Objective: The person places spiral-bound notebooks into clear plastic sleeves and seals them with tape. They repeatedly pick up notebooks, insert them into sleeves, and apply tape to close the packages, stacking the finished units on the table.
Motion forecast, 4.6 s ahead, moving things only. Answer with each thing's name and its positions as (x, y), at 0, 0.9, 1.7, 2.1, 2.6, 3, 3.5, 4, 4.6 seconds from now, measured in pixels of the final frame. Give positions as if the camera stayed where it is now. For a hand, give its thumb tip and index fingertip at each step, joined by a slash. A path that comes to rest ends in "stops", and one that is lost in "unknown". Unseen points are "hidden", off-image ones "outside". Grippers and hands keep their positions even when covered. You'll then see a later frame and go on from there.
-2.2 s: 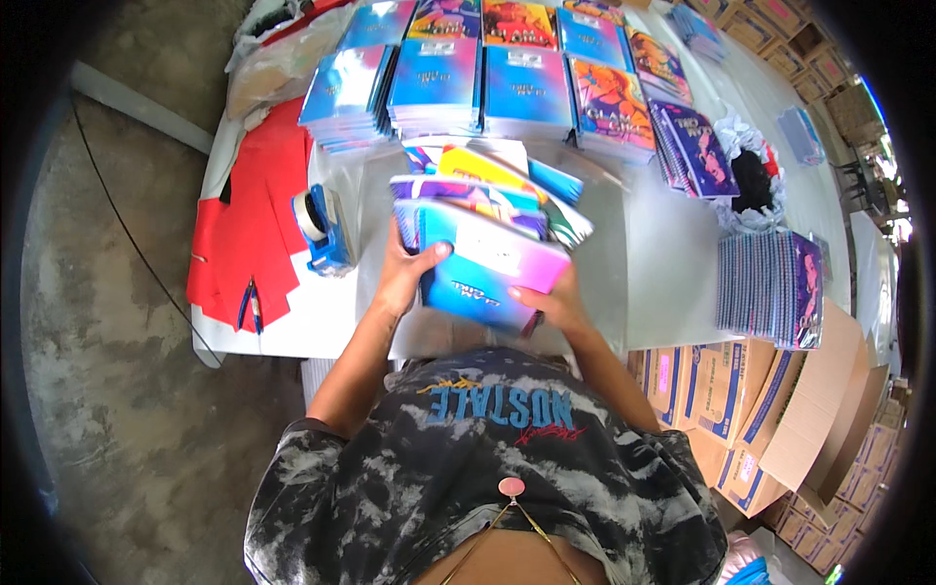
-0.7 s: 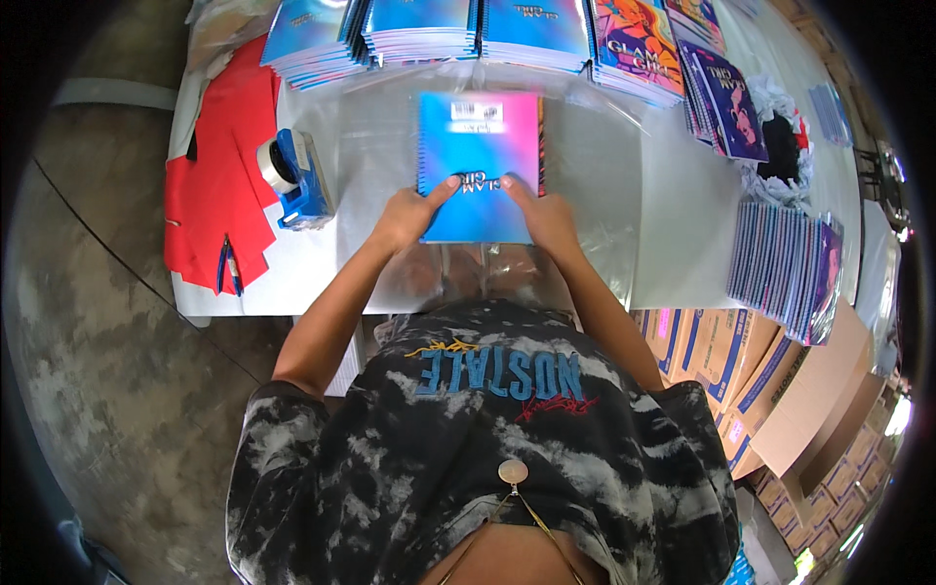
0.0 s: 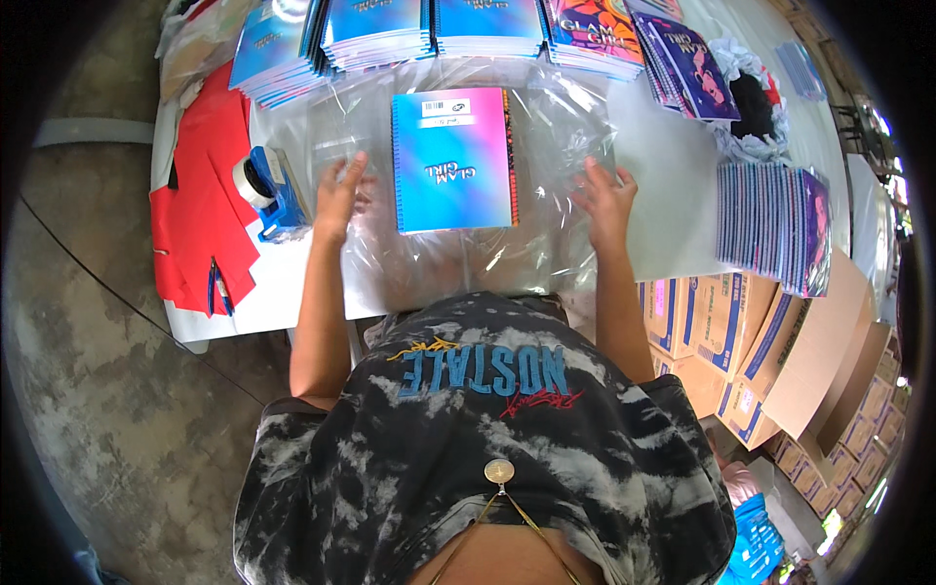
stack of spiral notebooks: (453, 159) (453, 159) (453, 159) (453, 159) (453, 159) (453, 159) (453, 159) (453, 159) (466, 178)
clear plastic sleeve: (468, 197) (496, 179) (486, 179) (488, 178) (477, 185) (472, 192) (468, 190) (458, 191) (467, 182)
left hand: (372, 163)/(371, 166) (462, 173)/(461, 175) (466, 32)/(456, 28) (448, 35)/(426, 22) (453, 167)/(436, 129) (507, 285)/(512, 241) (317, 236)/(315, 232) (275, 269)/(280, 269) (406, 160)/(376, 148)
right hand: (587, 163)/(595, 164) (515, 160)/(521, 169) (463, 182)/(473, 184) (463, 183)/(473, 187) (459, 184)/(465, 183) (469, 188)/(478, 193) (492, 198)/(478, 191) (485, 194)/(460, 130) (488, 166)/(509, 100)

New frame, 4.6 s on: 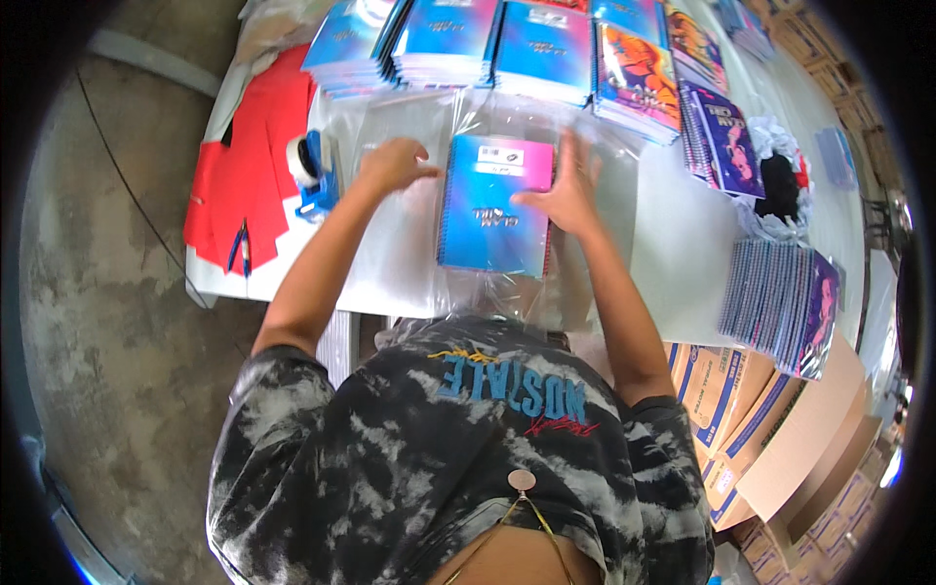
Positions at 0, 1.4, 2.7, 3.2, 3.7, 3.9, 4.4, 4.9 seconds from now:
stack of spiral notebooks: (497, 205) (489, 159) (474, 175) (484, 165) (478, 155) (482, 166) (500, 156) (500, 156)
clear plastic sleeve: (497, 208) (487, 162) (483, 178) (489, 169) (470, 162) (486, 171) (501, 160) (502, 143)
left hand: (447, 178)/(422, 161) (460, 57)/(465, 33) (299, 233)/(306, 238) (485, 191)/(481, 223) (444, 201)/(476, 188) (453, 182)/(439, 151) (284, 86)/(326, 50) (474, 175)/(474, 148)
right hand: (519, 200)/(551, 143) (493, 186)/(484, 155) (502, 180)/(503, 192) (509, 201)/(498, 151) (531, 175)/(561, 104) (518, 199)/(545, 135) (596, 203)/(569, 168) (538, 135)/(563, 99)

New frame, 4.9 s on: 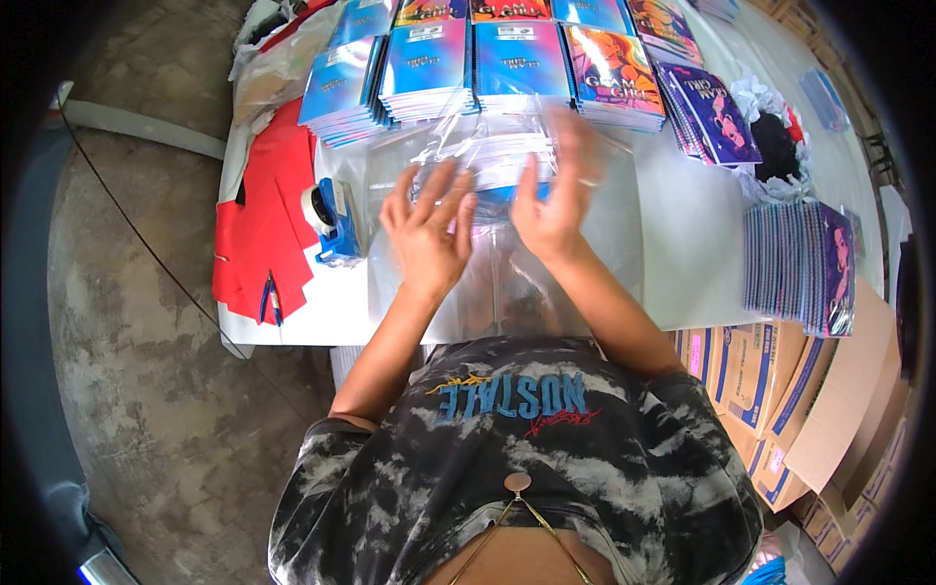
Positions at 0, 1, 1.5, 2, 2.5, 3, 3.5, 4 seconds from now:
stack of spiral notebooks: (486, 174) (481, 174) (479, 187) (478, 178) (474, 190) (841, 222) (846, 270) (846, 270)
clear plastic sleeve: (486, 167) (482, 177) (483, 185) (480, 177) (474, 190) (838, 221) (846, 270) (846, 270)
purple Glam Girl notebook: (717, 116) (717, 116) (717, 116) (717, 116) (717, 116) (717, 116) (717, 116) (712, 160)
left hand: (469, 201)/(463, 176) (455, 229)/(474, 206) (318, 252)/(330, 251) (469, 196)/(483, 226) (449, 243)/(422, 223) (800, 163)/(837, 138) (775, 169)/(797, 144) (683, 154)/(718, 163)
right hand: (517, 152)/(531, 113) (504, 195)/(498, 194) (509, 190)/(510, 199) (506, 197)/(505, 196) (484, 203)/(471, 148) (847, 314)/(885, 308) (815, 353)/(837, 350) (713, 214)/(763, 210)

